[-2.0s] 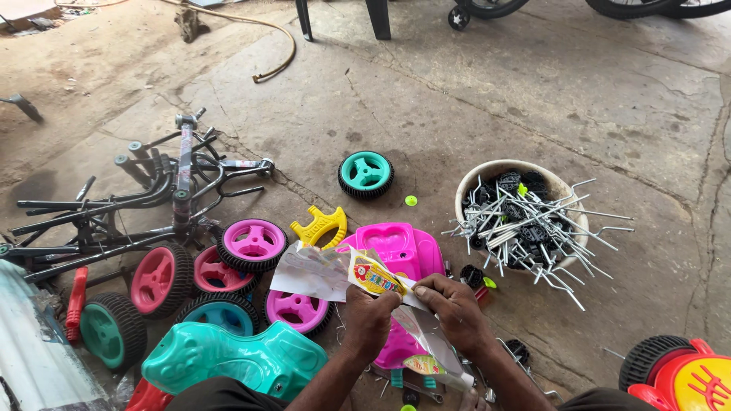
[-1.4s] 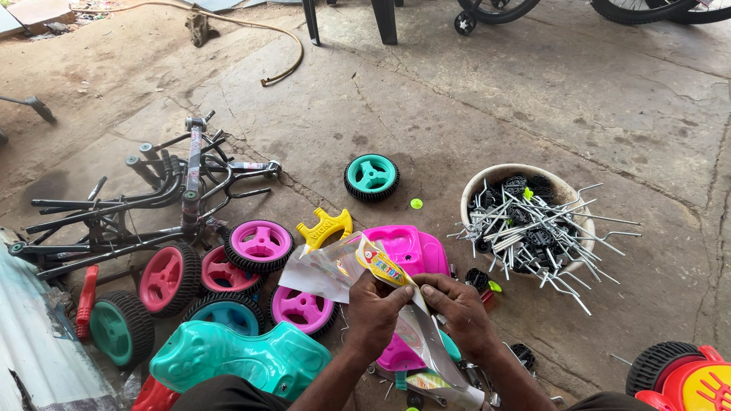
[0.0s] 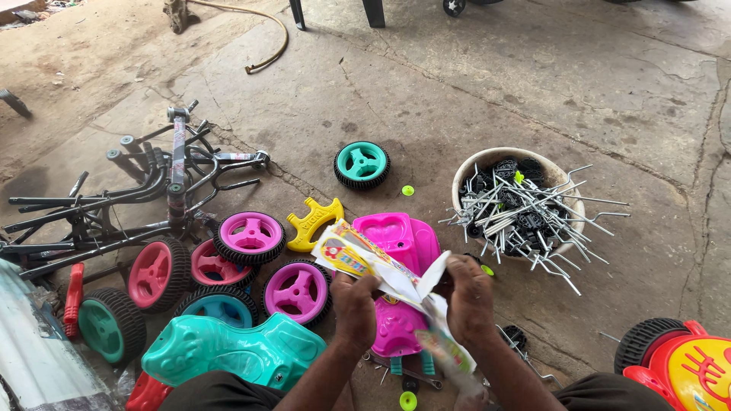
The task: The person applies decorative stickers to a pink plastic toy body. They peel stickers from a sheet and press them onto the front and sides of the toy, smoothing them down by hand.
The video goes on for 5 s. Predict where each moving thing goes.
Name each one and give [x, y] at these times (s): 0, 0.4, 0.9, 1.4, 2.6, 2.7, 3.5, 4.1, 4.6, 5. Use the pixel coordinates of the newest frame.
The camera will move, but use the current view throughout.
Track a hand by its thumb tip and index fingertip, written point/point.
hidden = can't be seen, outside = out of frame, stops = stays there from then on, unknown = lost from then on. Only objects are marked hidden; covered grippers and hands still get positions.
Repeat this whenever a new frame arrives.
printed sticker sheet: [391, 280] [345, 288] [251, 269] stops
pink plastic toy tricycle body: [396, 274] [396, 274] [396, 274] [396, 274] [391, 256] [391, 256] [388, 266] [388, 267] [388, 269] [388, 273]
yellow teardrop flower sticker: [433, 275] [467, 254] [445, 267] [434, 263] [425, 242] stops
yellow teardrop flower sticker: [344, 258] [268, 264] [178, 272] stops
left hand: [376, 278]/[378, 264] [291, 243]/[284, 250] [422, 290]/[429, 256] [415, 263]/[414, 257] [409, 227]/[407, 215] [411, 228]/[408, 217] [416, 242]/[406, 229] [419, 240]/[406, 226] [419, 241]/[405, 225] [426, 247]/[406, 231]
right hand: [452, 261]/[445, 264] [497, 246]/[485, 243] [471, 252]/[458, 249] [461, 260]/[455, 256] [425, 239]/[426, 241] [426, 240]/[427, 243] [427, 242]/[431, 248] [425, 238]/[425, 244] stops

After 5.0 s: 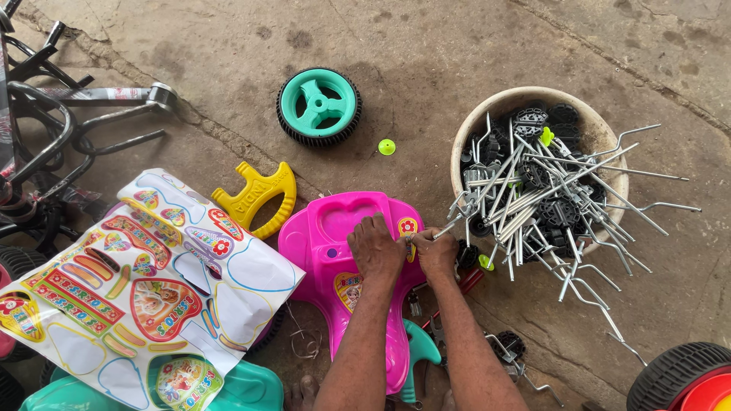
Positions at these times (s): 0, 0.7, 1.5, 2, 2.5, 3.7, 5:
printed sticker sheet: [146, 292] [146, 292] [146, 292] [146, 292] [146, 292] [303, 281] [408, 257]
pink plastic toy tricycle body: [355, 282] [359, 283] [361, 286] [390, 388] outside stops
yellow teardrop flower sticker: [408, 236] [407, 236] [407, 236] [459, 307] [470, 362] [470, 362] hidden
yellow teardrop flower sticker: [21, 316] [21, 316] [21, 316] [21, 316] [21, 316] hidden [220, 314]
left hand: [408, 234]/[381, 212] [400, 229]/[381, 210] [403, 225]/[392, 205] [368, 210]/[368, 192] [245, 312]/[258, 328] [422, 379]/[442, 362] [149, 270]/[279, 235]
right hand: [406, 226]/[409, 229] [403, 235]/[423, 216] [396, 212]/[417, 232] [471, 257]/[455, 253] [462, 303]/[460, 278] [432, 312]/[363, 303] [589, 299]/[564, 256]

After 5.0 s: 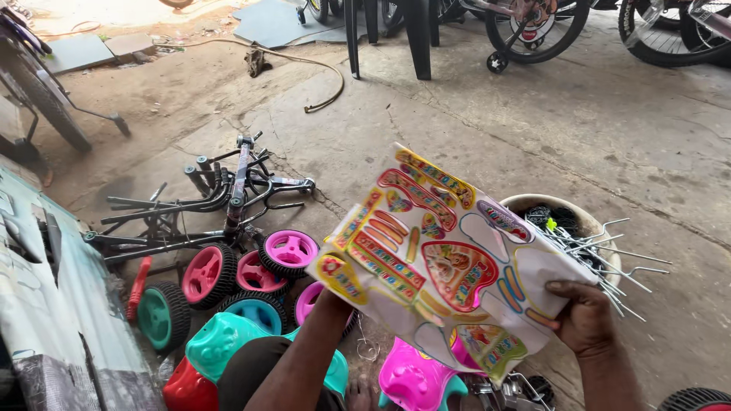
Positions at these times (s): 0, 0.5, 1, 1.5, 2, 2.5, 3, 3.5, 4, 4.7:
printed sticker sheet: [448, 260] [501, 282] [496, 293] [471, 293] [425, 303] [410, 320] [417, 327] [417, 339] stops
yellow teardrop flower sticker: [340, 277] hidden hidden hidden [393, 230] [427, 251] [434, 260] [425, 263] [429, 266] [433, 266]
left hand: [349, 211]/[391, 214] [388, 245]/[395, 257] [438, 291]/[455, 318] [419, 276]/[412, 263] [400, 251]/[402, 246] [422, 270]/[434, 274] [431, 287]/[437, 282] [423, 273]/[428, 273] [423, 277]/[432, 280] [429, 280]/[440, 280]
right hand: [550, 280]/[537, 261] [543, 279]/[549, 278] [523, 278]/[521, 273] [519, 294]/[507, 282] [479, 352]/[478, 358] [439, 293]/[444, 266] [445, 284]/[449, 266] [430, 297]/[430, 282] [436, 300]/[439, 283] [443, 293]/[444, 275]

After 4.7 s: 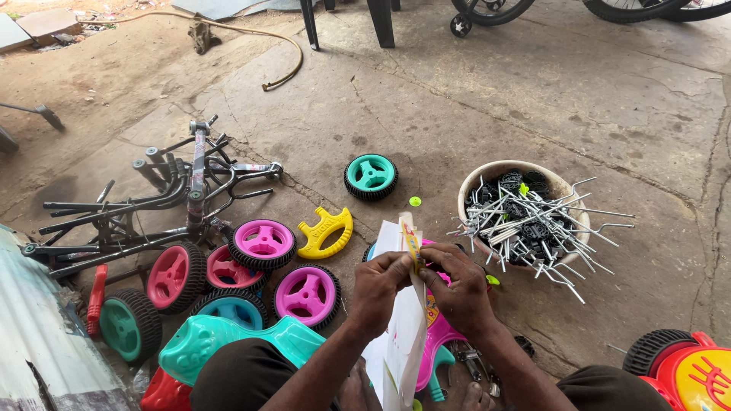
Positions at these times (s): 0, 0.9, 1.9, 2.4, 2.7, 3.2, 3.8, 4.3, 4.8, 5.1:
printed sticker sheet: [397, 317] [403, 285] [395, 324] [397, 323] [393, 322] [389, 305] [354, 276] [320, 279] stops
yellow teardrop flower sticker: [410, 243] hidden [433, 240] [418, 239] [419, 237] [435, 236] [467, 233] [434, 248] [417, 261] [432, 254]
left hand: [408, 259]/[418, 257] [406, 293]/[415, 242] [424, 285]/[429, 273] [423, 282]/[429, 274] [421, 278]/[427, 272] [403, 270]/[411, 267] [325, 247]/[326, 246] [384, 251]/[390, 251] [408, 265]/[404, 242] [431, 261]/[428, 235]
right hand: [422, 271]/[422, 252] [436, 286]/[425, 263] [437, 283]/[438, 263] [433, 279]/[433, 259] [437, 270]/[434, 261] [457, 252]/[447, 253] [499, 237]/[485, 239] [459, 261]/[458, 257] [447, 275]/[449, 257] [443, 254]/[444, 247]

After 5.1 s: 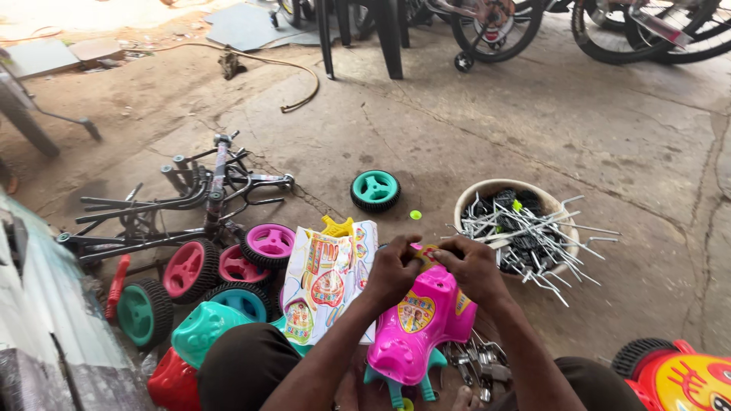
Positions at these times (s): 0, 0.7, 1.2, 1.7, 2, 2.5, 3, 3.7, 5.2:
pink plastic toy tricycle body: [417, 308] [414, 304] [413, 310] [413, 310] [412, 308] [412, 306] [412, 308] [413, 306] [433, 306]
yellow teardrop flower sticker: [463, 303] [459, 307] [466, 301] [468, 301] [467, 301] [467, 301] [468, 307] [467, 308] [478, 297]
yellow teardrop flower sticker: [425, 253] [408, 266] [389, 280] [391, 280] [391, 281] [390, 276] [391, 275] [390, 277] [403, 282]
left hand: [423, 258]/[422, 235] [386, 276]/[383, 266] [366, 271]/[358, 274] [373, 273]/[360, 276] [377, 271]/[359, 276] [385, 269]/[359, 279] [385, 273]/[359, 275] [394, 270]/[360, 264] [407, 282]/[389, 287]
right hand: [435, 255]/[437, 249] [411, 256]/[416, 256] [391, 271]/[392, 270] [391, 268]/[392, 267] [392, 269]/[394, 267] [392, 267]/[394, 266] [398, 266]/[408, 253] [392, 276]/[405, 257] [471, 359]/[467, 343]

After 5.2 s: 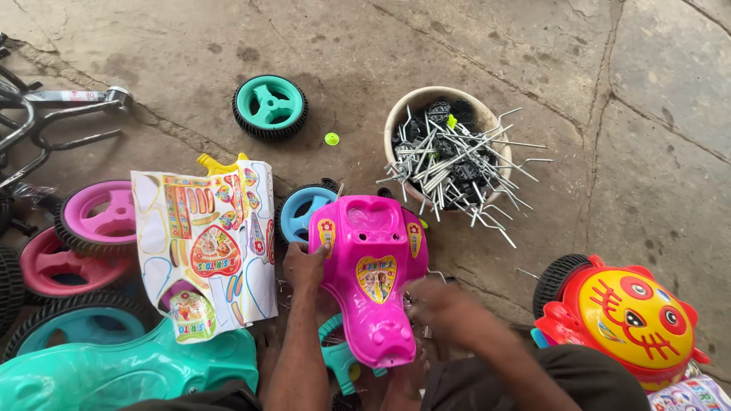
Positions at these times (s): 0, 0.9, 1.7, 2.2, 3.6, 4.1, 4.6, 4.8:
printed sticker sheet: [208, 245] [210, 245] [275, 153] [345, 194] [364, 191] [383, 192] [404, 192] [382, 202]
pink plastic toy tricycle body: [375, 274] [372, 313] stops
yellow teardrop flower sticker: [415, 239] [399, 231] [399, 231] hidden hidden hidden hidden hidden
yellow teardrop flower sticker: [327, 235] [302, 254] hidden hidden hidden hidden hidden hidden
left hand: [332, 234]/[310, 242] [227, 275]/[190, 273] [252, 167]/[244, 156] [316, 240]/[296, 236] [198, 206]/[232, 184] [279, 209]/[279, 191] [289, 223]/[279, 188] [278, 224]/[268, 184]
right hand: [416, 314]/[407, 292] [424, 258]/[424, 240] [333, 262]/[340, 213] [386, 225]/[377, 218] [461, 192]/[460, 169] [506, 189]/[501, 170] [529, 184]/[535, 155] [554, 173]/[524, 163]

